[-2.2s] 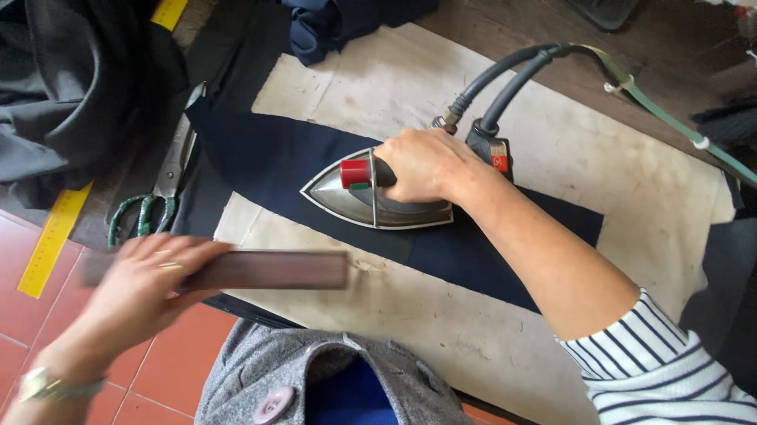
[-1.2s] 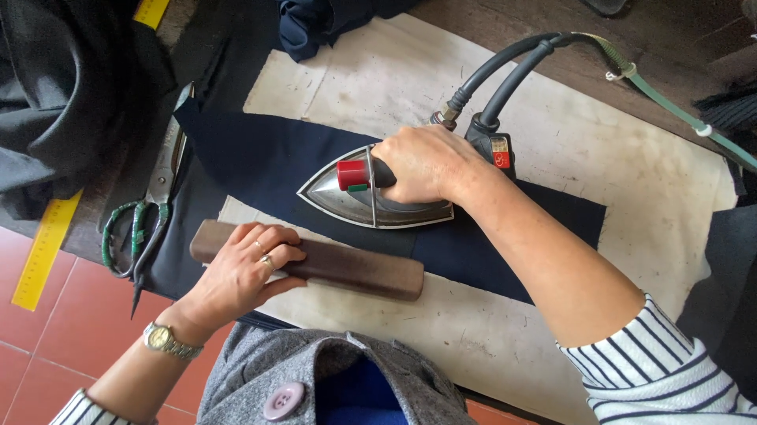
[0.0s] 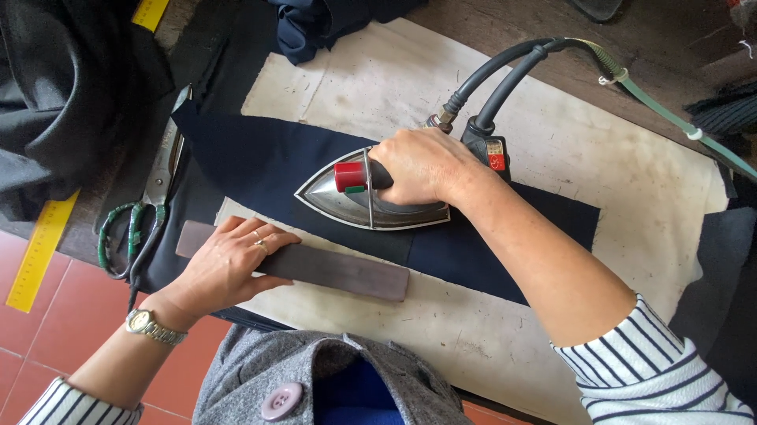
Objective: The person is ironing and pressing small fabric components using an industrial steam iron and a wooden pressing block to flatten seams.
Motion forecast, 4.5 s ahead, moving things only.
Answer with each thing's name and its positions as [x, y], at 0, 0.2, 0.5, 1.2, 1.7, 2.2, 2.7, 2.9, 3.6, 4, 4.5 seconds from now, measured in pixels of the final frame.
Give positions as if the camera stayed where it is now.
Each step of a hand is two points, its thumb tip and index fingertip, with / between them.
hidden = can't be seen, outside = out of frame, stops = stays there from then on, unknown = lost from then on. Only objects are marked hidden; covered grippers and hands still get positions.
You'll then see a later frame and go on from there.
wooden pressing block: [293, 261] [313, 246] [315, 253] [286, 262] [272, 214] stops
left hand: [297, 284]/[296, 238] [313, 272]/[310, 223] [317, 275]/[316, 239] [281, 282]/[290, 236] [280, 244]/[280, 194] [280, 239]/[274, 200] stops

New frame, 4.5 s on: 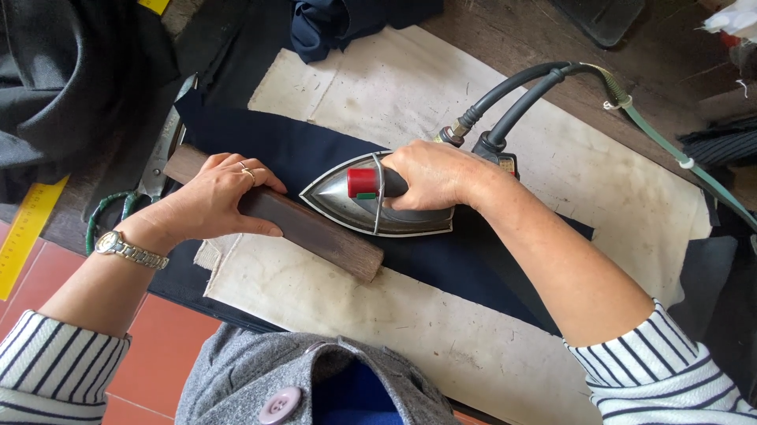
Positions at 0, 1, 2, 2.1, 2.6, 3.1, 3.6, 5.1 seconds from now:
steam iron with red button: [399, 192] [399, 191] [435, 229] [436, 230] [434, 227] [444, 216] [443, 213] [445, 229]
wooden pressing block: [274, 214] [274, 212] [272, 210] [273, 210] [272, 209] [274, 208] [275, 209] [284, 192]
left hand: [287, 239]/[279, 199] [286, 239]/[278, 198] [276, 243]/[276, 196] [276, 244]/[275, 194] [269, 232]/[291, 189] [268, 225]/[295, 187] [268, 231]/[296, 187] [299, 221]/[276, 170]
right hand: [386, 204]/[391, 191] [386, 205]/[389, 192] [415, 197]/[435, 205] [418, 199]/[439, 210] [420, 199]/[451, 209] [431, 194]/[457, 209] [447, 187]/[462, 205] [447, 190]/[474, 199]

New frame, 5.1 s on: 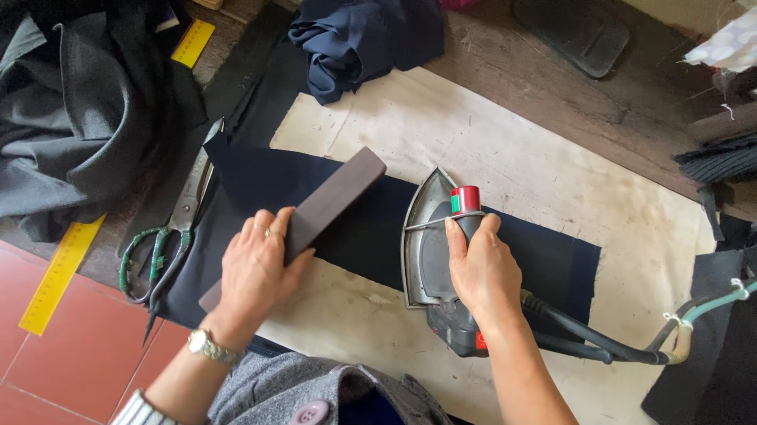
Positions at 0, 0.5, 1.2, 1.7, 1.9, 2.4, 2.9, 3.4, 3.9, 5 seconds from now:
wooden pressing block: [296, 229] [322, 253] [374, 258] [380, 263] [382, 266] [383, 273] [355, 275] [296, 266] [348, 261] [311, 230]
left hand: [310, 256]/[288, 209] [336, 281]/[317, 234] [382, 296]/[382, 238] [388, 326]/[377, 267] [388, 331]/[375, 275] [396, 329]/[373, 277] [373, 311]/[350, 253] [315, 305]/[294, 245] [365, 300]/[352, 238] [317, 284]/[299, 232]

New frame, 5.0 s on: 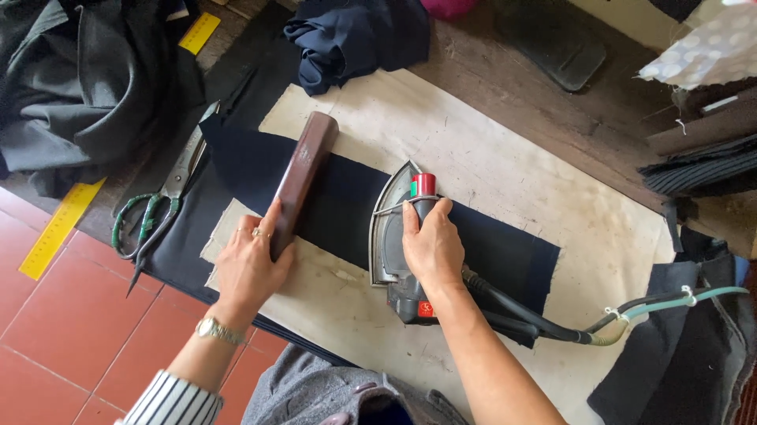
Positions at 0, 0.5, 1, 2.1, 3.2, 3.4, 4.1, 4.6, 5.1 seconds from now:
steam iron with red button: [409, 243] [410, 241] [411, 240] [411, 239] [409, 242] [409, 243] [413, 241] [416, 248] [513, 293]
wooden pressing block: [290, 201] [305, 187] [352, 187] [368, 194] [304, 180] [305, 182] [376, 107] [336, 156] [319, 249]
left hand: [292, 250]/[279, 201] [310, 237]/[303, 191] [355, 241]/[350, 196] [366, 275]/[350, 215] [305, 243]/[284, 195] [311, 232]/[278, 185] [362, 144]/[363, 92] [335, 173]/[338, 161] [336, 249]/[303, 213]
right hand: [406, 204]/[431, 211] [408, 204]/[430, 209] [410, 203]/[432, 210] [410, 203]/[433, 209] [405, 204]/[430, 209] [403, 206]/[428, 211] [409, 203]/[430, 211] [406, 218]/[428, 226] [520, 265]/[521, 261]

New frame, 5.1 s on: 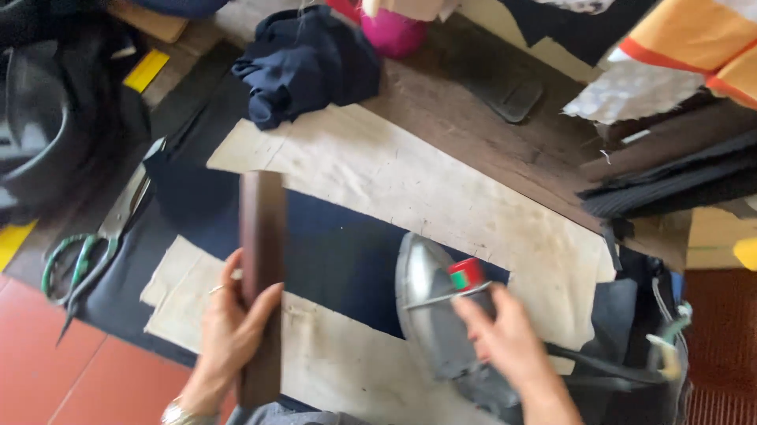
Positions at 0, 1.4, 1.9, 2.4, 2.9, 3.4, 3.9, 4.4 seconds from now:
steam iron with red button: [455, 325] [523, 182] [354, 261] [340, 262] [414, 265] [516, 168] [517, 152] [519, 147]
wooden pressing block: [261, 289] [214, 288] [203, 283] [201, 284] [204, 288] [346, 247] [348, 249] [354, 283]
left hand: [278, 288]/[247, 252] [238, 296]/[186, 269] [233, 296]/[175, 269] [231, 296]/[173, 270] [230, 298]/[170, 268] [351, 274]/[334, 226] [352, 280]/[338, 232] [350, 303]/[357, 253]
right hand: [459, 297]/[463, 292] [516, 146]/[523, 164] [329, 264]/[351, 242] [317, 285]/[331, 253] [398, 262]/[415, 247] [519, 129]/[524, 148] [551, 130]/[562, 130] [532, 327]/[536, 326]

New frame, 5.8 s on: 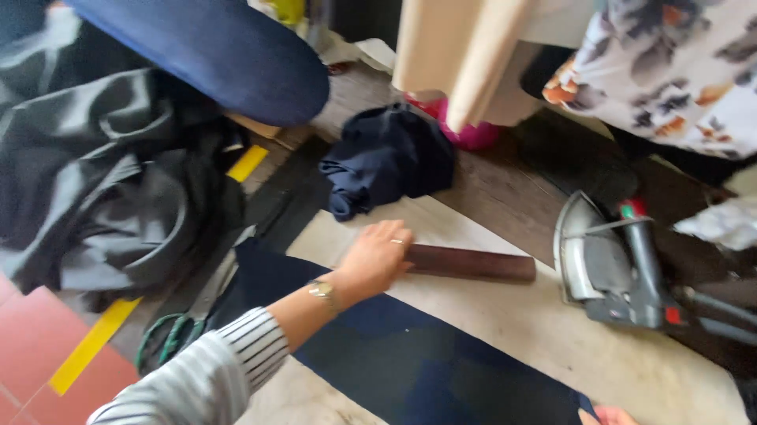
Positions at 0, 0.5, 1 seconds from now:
long navy fabric piece: hidden [433, 366] [395, 243]
left hand: [405, 272]/[410, 247] [321, 297]/[316, 289] [80, 165]/[86, 156]

